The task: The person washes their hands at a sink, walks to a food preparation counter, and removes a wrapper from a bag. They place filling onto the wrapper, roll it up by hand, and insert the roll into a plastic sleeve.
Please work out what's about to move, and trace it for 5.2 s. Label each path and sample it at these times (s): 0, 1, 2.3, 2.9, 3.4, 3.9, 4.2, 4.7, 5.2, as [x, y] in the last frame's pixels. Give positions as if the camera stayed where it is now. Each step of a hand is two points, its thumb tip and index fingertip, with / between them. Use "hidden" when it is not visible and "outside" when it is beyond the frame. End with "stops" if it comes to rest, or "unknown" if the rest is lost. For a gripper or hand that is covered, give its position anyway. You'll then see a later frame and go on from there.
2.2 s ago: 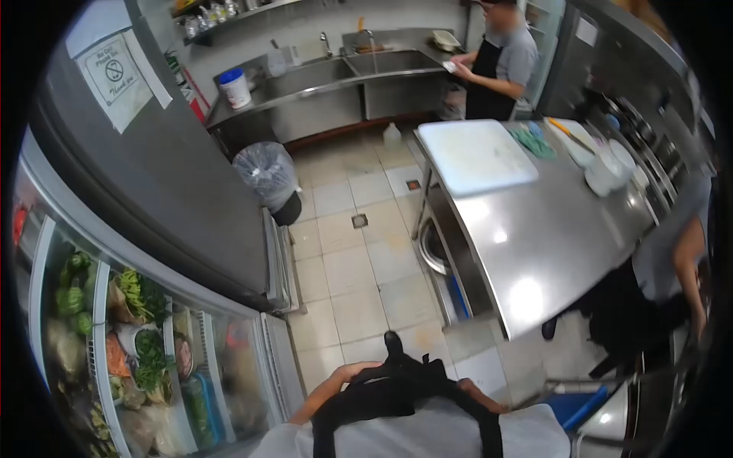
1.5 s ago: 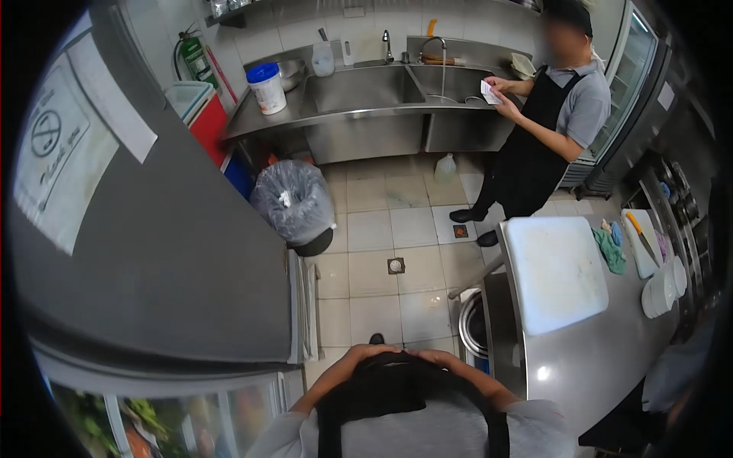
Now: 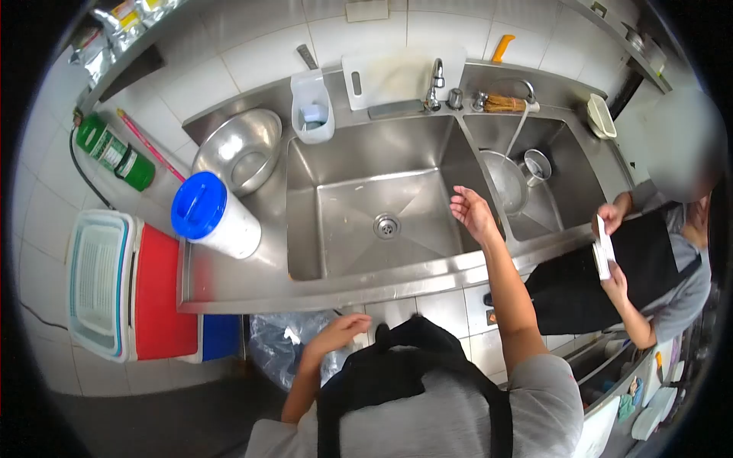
left hand: [370, 330]/[366, 325] [429, 134]/[432, 137] [423, 147]/[423, 147] [434, 182]/[424, 188] [426, 214]/[425, 218] [389, 205]/[395, 198] [359, 197]/[368, 181] [429, 274]/[444, 238] [388, 388]/[388, 379]
right hand: [464, 189]/[455, 190] [435, 125]/[430, 127] [429, 102]/[438, 109] [400, 183]/[397, 177] [410, 237]/[407, 231] [374, 180]/[369, 187] [374, 175]/[370, 185] [459, 304]/[461, 271] outside

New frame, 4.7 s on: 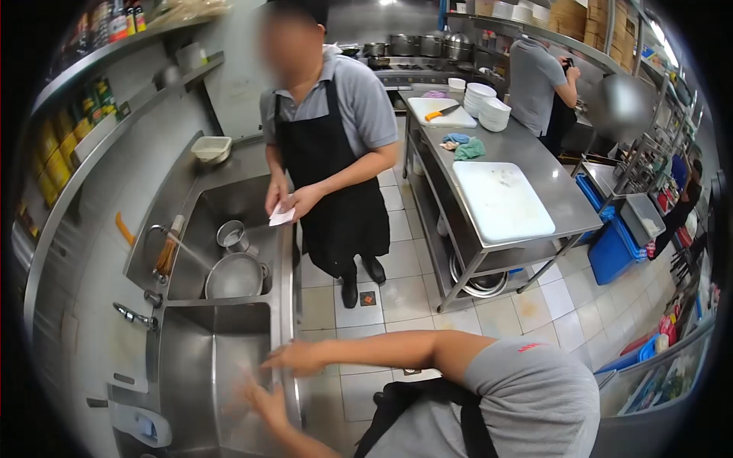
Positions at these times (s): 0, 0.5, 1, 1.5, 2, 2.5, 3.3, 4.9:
left hand: [278, 388]/[244, 370] [418, 411]/[409, 411] [496, 333]/[490, 336] [578, 267]/[575, 270] [598, 268]/[593, 270] [645, 260]/[644, 261] [655, 257]/[652, 259] [698, 253]/[699, 254]
right hand: [297, 373]/[267, 367] [555, 350]/[550, 347] [603, 293]/[598, 296] [599, 359]/[592, 359] [634, 319]/[630, 323] [637, 321]/[632, 328] [669, 291]/[667, 298] [701, 256]/[701, 256]

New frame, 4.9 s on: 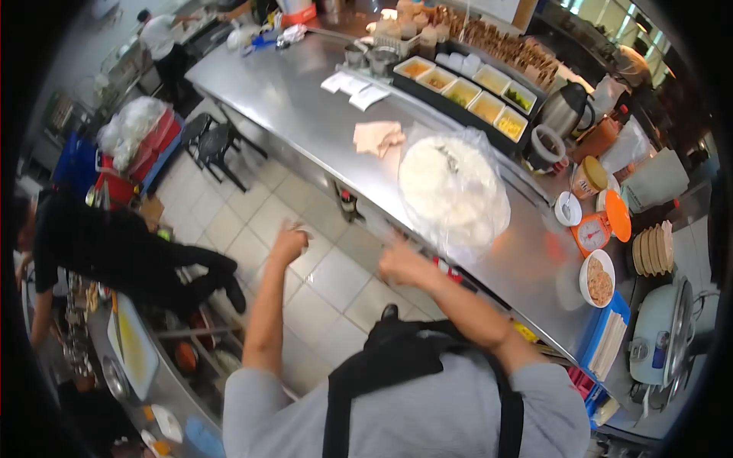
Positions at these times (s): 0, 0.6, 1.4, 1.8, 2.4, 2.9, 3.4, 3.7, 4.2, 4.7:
peach cloth: [377, 137] [411, 176] [367, 182] [391, 161] [383, 177] stops
thin round white wrapper: hidden hidden hidden hidden hidden [465, 202] [485, 210] [542, 231] [561, 279] [543, 278]
left hand: [298, 227]/[301, 220] [414, 164]/[404, 155] [352, 176]/[373, 167] [404, 157]/[388, 144] [445, 223]/[444, 217] [452, 205]/[449, 205] [458, 205]/[455, 184] [495, 196]/[504, 178] [527, 273]/[537, 270] [525, 262]/[525, 246]
right hand: [378, 269]/[374, 268] [432, 179]/[410, 175] [384, 166]/[365, 169] [461, 219]/[458, 216] [462, 224]/[466, 212] [464, 214]/[461, 200] [511, 192]/[503, 178] [583, 206]/[579, 195] [576, 308]/[574, 297] [553, 297]/[561, 295]

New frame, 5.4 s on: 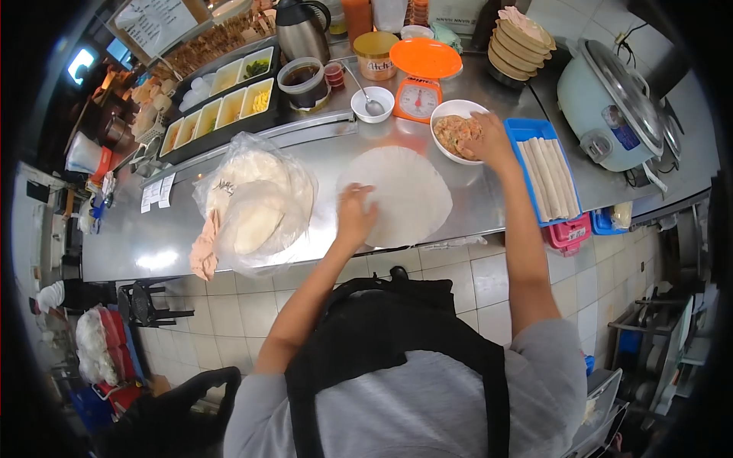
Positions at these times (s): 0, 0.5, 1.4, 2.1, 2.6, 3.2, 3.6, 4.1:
portion of minced meat filling: hidden [462, 141] [451, 52] [423, 59] stops
left hand: [373, 203]/[371, 183] [468, 155]/[469, 149] [295, 274]/[307, 255] [261, 313]/[269, 295] [268, 289]/[277, 277] [295, 333]/[303, 334] [306, 342]/[310, 340] [255, 311]/[261, 311]
right hand: [466, 143]/[472, 118] [470, 149]/[466, 128] [443, 53]/[444, 52] [453, 86]/[452, 81] [471, 127]/[469, 120] [462, 64]/[459, 63] [427, 46]/[424, 37] [433, 42]/[434, 40]

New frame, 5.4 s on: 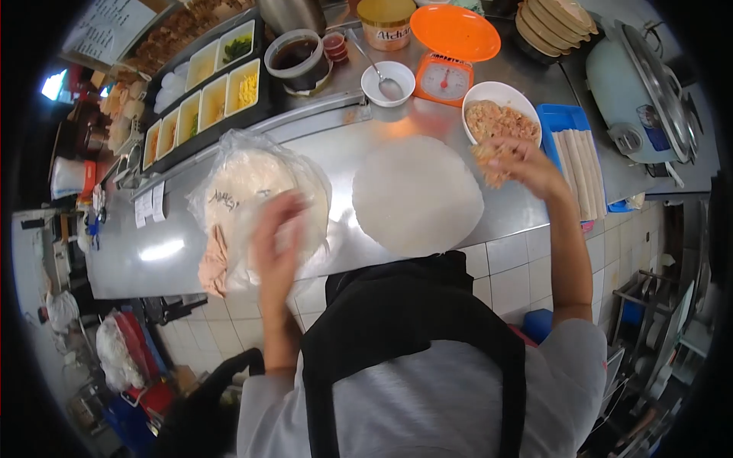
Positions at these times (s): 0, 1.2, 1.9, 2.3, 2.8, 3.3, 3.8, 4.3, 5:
portion of minced meat filling: [491, 161] [487, 191] [406, 220] [404, 222] [397, 216] [387, 222] [417, 220] [426, 218] [425, 224]
left hand: [285, 224]/[283, 204] [384, 240]/[381, 219] [400, 233]/[403, 204] [395, 232]/[394, 218] [392, 233]/[396, 207] [388, 233]/[389, 211] [415, 231]/[419, 201] [429, 229]/[437, 206] [414, 242]/[423, 210]
right hand: [493, 159]/[483, 145] [484, 189]/[483, 171] [410, 229]/[405, 212] [413, 233]/[411, 214] [405, 227]/[402, 211] [407, 220]/[404, 218] [426, 226]/[423, 210] [442, 226]/[439, 213] [459, 213]/[461, 198]

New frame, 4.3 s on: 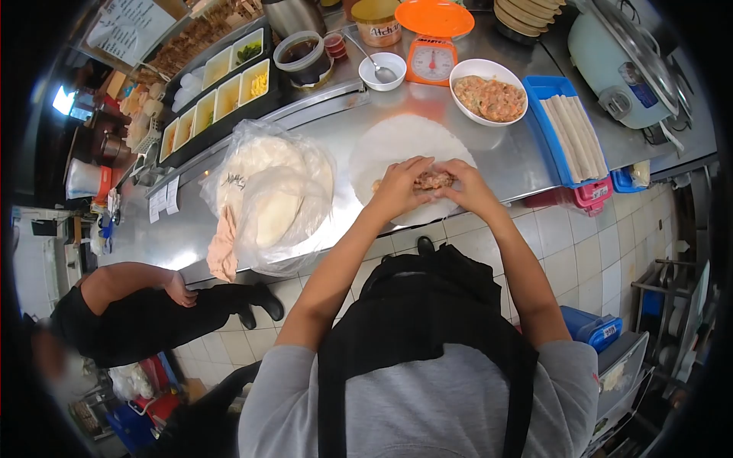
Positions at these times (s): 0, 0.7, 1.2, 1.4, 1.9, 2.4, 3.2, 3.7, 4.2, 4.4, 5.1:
portion of minced meat filling: [426, 181] [424, 182] [413, 181] [413, 181] [413, 181] [413, 181] [395, 192] [395, 191] [409, 187] [411, 187] [430, 183]
left hand: [429, 190]/[434, 166] [415, 200]/[420, 165] [373, 146]/[368, 128] [369, 138]/[361, 120] [404, 208]/[414, 186] [408, 207]/[415, 190] [390, 202]/[387, 171] [389, 200]/[386, 179] [401, 197]/[396, 173] [407, 196]/[402, 171] [438, 188]/[434, 158]
right hand: [442, 186]/[437, 173] [457, 171]/[457, 158] [452, 143]/[453, 138] [455, 134]/[455, 128] [433, 213]/[432, 202] [436, 207]/[438, 203] [404, 196]/[401, 184] [398, 194]/[398, 187] [422, 184]/[419, 179] [423, 186]/[421, 183] [443, 179]/[446, 174]

